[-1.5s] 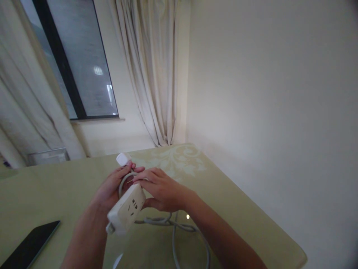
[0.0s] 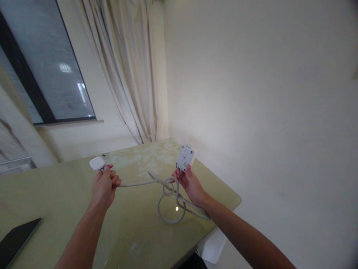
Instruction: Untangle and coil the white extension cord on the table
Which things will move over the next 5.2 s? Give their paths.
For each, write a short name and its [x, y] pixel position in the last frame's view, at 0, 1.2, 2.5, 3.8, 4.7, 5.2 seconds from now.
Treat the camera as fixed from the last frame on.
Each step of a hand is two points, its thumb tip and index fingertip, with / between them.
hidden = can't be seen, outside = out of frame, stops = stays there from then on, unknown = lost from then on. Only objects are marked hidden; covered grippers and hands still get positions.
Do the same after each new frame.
white extension cord with socket block: [185, 158] [164, 160] [144, 174] [139, 182] [146, 176] [145, 166]
left hand: [114, 164]/[113, 167] [154, 193]/[156, 191] [111, 206]/[103, 213] [118, 196]/[117, 196] unknown
right hand: [189, 166]/[177, 174] [173, 165]/[160, 180] [138, 181]/[145, 186] unknown

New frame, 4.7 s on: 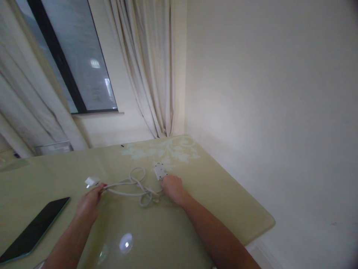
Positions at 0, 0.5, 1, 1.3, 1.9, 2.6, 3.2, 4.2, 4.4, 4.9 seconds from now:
white extension cord with socket block: [160, 172] [159, 162] [145, 169] [142, 167] [136, 159] [139, 170] [157, 179] [185, 170] [175, 178] [168, 190]
right hand: [163, 182]/[163, 185] [160, 172]/[162, 174] unknown

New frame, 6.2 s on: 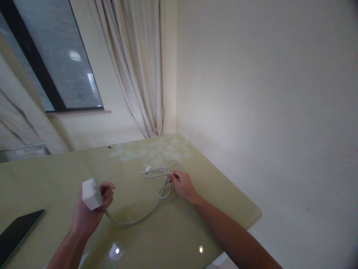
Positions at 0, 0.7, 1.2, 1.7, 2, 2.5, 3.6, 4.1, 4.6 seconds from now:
white extension cord with socket block: [92, 194] [107, 187] [121, 179] [123, 180] [123, 180] [122, 180] [123, 182] [121, 186] [124, 188]
left hand: [90, 179]/[109, 189] [104, 180]/[110, 185] [117, 181]/[116, 182] [160, 177]/[160, 178] [162, 174]/[160, 180] [147, 177]/[146, 174] [163, 192]/[162, 189] [168, 194]/[166, 200] [160, 180]/[165, 181]
right hand: [168, 175]/[170, 181] [179, 151]/[176, 161] [172, 172]/[171, 178] [164, 186]/[165, 189] [162, 175]/[165, 172] [165, 172]/[163, 170] [186, 158]/[182, 155] [219, 162]/[220, 173] [165, 179]/[172, 181]

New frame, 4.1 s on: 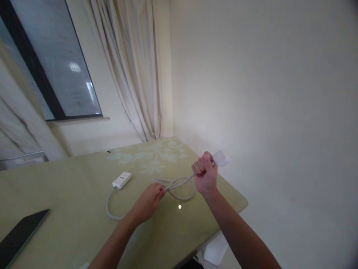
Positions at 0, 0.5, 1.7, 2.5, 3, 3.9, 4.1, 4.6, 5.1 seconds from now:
white extension cord with socket block: [122, 180] [125, 183] [124, 186] [128, 190] [128, 190] [132, 203] [124, 210] [136, 194] [135, 200]
left hand: [165, 189]/[163, 195] [156, 176]/[161, 177] [162, 173]/[164, 177] [131, 162]/[132, 161] [118, 184]/[121, 179] [150, 157]/[150, 159] [140, 155]/[140, 157] [135, 182]/[140, 176] [139, 187]/[142, 175]
right hand: [204, 154]/[207, 165] [160, 174]/[167, 176] [168, 182]/[172, 188] [179, 172]/[173, 175] [184, 187]/[181, 187] [173, 163]/[175, 153] [173, 155]/[170, 157] [184, 156]/[183, 159] [150, 195]/[148, 191]

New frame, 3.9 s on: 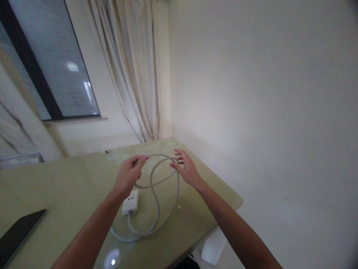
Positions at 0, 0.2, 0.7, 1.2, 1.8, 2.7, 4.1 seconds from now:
white extension cord with socket block: [131, 202] [123, 209] [135, 193] [133, 200] [129, 194] [123, 184] [120, 202]
left hand: [149, 156]/[148, 159] [139, 155]/[139, 157] [133, 182]/[138, 176] [137, 187]/[141, 175] [130, 202]/[137, 203] [130, 196]/[134, 189] [147, 141]/[149, 135]
right hand: [171, 163]/[173, 153] [171, 155]/[169, 157] [182, 156]/[182, 160] [148, 195]/[147, 191] [171, 155]/[178, 160] [143, 206]/[140, 206] [168, 162]/[167, 165]

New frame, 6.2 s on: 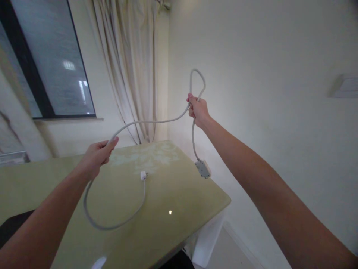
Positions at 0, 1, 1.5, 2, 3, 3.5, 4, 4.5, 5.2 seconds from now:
white extension cord with socket block: [203, 169] [167, 183] [155, 183] [157, 196] [142, 236] [132, 244] [124, 198] [145, 180] [137, 185]
left hand: [120, 138]/[110, 150] [148, 122]/[152, 125] [135, 116]/[138, 117] [135, 121]/[149, 129] [150, 191]/[150, 195] [145, 219]/[144, 224] [112, 182]/[112, 183] [138, 159]/[138, 158] [133, 163]/[137, 160]
right hand: [188, 89]/[189, 100] [148, 102]/[145, 112] [145, 123]/[142, 122] [147, 104]/[147, 119] [184, 95]/[181, 97] [190, 102]/[187, 101] [189, 119]/[186, 122] [155, 133]/[156, 137] [168, 141]/[166, 145]

